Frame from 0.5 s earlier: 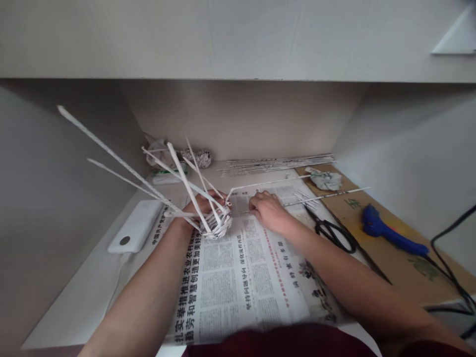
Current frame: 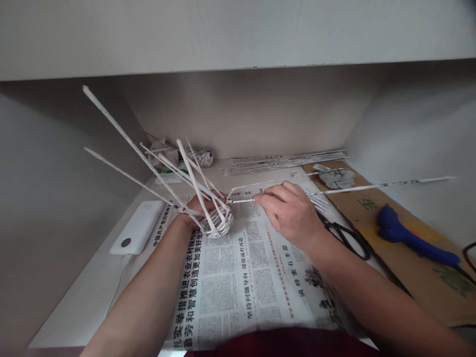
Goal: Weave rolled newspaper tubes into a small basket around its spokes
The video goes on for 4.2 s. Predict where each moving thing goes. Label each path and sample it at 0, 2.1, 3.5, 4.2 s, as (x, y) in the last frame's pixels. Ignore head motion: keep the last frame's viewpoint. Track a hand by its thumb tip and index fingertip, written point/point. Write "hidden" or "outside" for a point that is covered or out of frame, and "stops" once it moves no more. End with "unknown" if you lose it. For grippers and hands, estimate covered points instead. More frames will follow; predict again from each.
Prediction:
woven newspaper basket with spokes: (218, 220) hidden (227, 227) (232, 231)
right hand: (266, 201)/(257, 202) (258, 206)/(255, 208) (255, 207)/(254, 211) (249, 215)/(250, 208)

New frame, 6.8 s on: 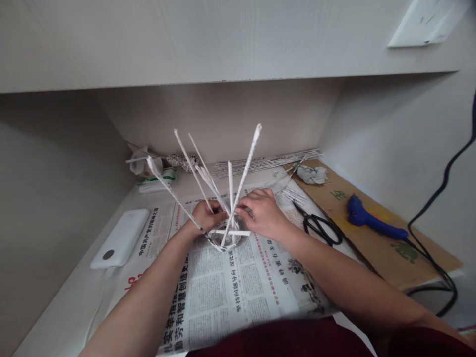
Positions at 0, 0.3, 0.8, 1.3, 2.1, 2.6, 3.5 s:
woven newspaper basket with spokes: (225, 232) (227, 233) (231, 231) (232, 227) (230, 223) (227, 216) (231, 220)
left hand: (231, 217)/(228, 218) (231, 214)/(227, 218) (231, 212)/(230, 215) (229, 212)/(230, 211) (226, 207)/(223, 211) (225, 203)/(223, 204) (226, 205)/(225, 206)
right hand: (237, 210)/(238, 210) (229, 220)/(232, 218) (234, 222)/(234, 213) (243, 194)/(240, 204) (239, 205)/(238, 210) (236, 198)/(237, 205) (238, 198)/(239, 201)

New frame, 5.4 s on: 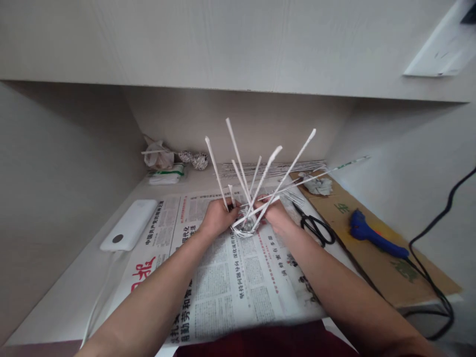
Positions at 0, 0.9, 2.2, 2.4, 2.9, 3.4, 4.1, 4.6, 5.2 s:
left hand: (238, 209)/(241, 206) (241, 211)/(238, 213) (240, 207)/(237, 211) (241, 207)/(236, 213) (229, 214)/(234, 204) (246, 217)/(246, 207) (243, 214)/(240, 212) (235, 205)/(230, 208) (238, 208)/(235, 207)

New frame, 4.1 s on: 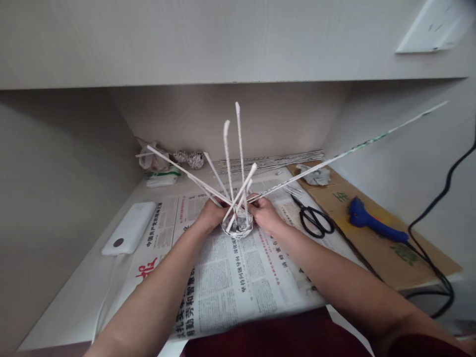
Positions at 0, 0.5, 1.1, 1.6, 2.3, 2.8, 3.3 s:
left hand: (240, 209)/(237, 207) (232, 201)/(227, 205) (235, 204)/(232, 203) (242, 208)/(239, 207) (236, 204)/(239, 203) (240, 205)/(238, 204) (241, 205)/(239, 203)
right hand: (240, 204)/(243, 204) (246, 207)/(247, 205) (243, 203)/(244, 205) (255, 192)/(257, 190) (246, 197)/(252, 201) (249, 204)/(251, 202) (243, 202)/(249, 204)

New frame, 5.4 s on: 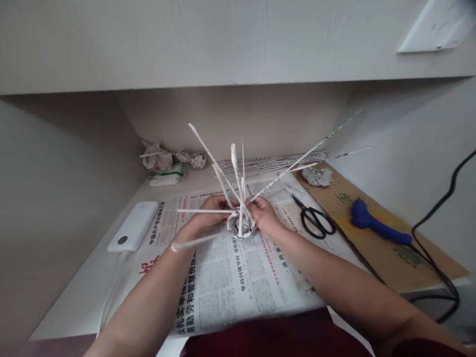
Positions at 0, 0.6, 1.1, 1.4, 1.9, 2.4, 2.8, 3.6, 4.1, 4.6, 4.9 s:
woven newspaper basket with spokes: (241, 223) (242, 223) (243, 225) (242, 224) (240, 220) (240, 224) (241, 225) (244, 223) (243, 216) (244, 214) (241, 217)
left hand: (241, 215)/(240, 208) (246, 211)/(242, 209) (245, 211)/(242, 210) (245, 210)/(244, 207) (238, 206)/(236, 204) (238, 209)/(237, 206) (240, 210)/(240, 208) (241, 209)/(242, 206) (239, 204)/(239, 202) (242, 202)/(241, 198) (241, 202)/(238, 202)
right hand: (244, 202)/(244, 204) (242, 202)/(245, 201) (240, 204)/(242, 202) (242, 202)/(242, 200) (241, 203)/(242, 200) (243, 210)/(247, 212) (244, 208)/(244, 205) (256, 188)/(260, 188) (248, 199)/(252, 200) (248, 197)/(245, 200) (246, 199)/(243, 198)

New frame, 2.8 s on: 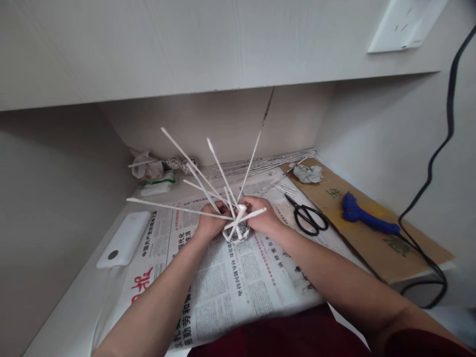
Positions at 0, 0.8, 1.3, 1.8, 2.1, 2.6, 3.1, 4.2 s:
woven newspaper basket with spokes: (236, 228) (238, 226) (237, 220) (237, 217) (235, 221) (234, 222) stops
left hand: (233, 213)/(234, 211) (235, 212)/(235, 209) (232, 208)/(232, 205) (234, 205)/(233, 201) (233, 205)/(231, 205) (234, 207)/(231, 209) (219, 220)/(226, 210) unknown
right hand: (237, 211)/(237, 208) (248, 191)/(251, 190) (241, 202)/(244, 202) (241, 199)/(238, 203) (238, 201)/(236, 201) (235, 202)/(240, 206) unknown

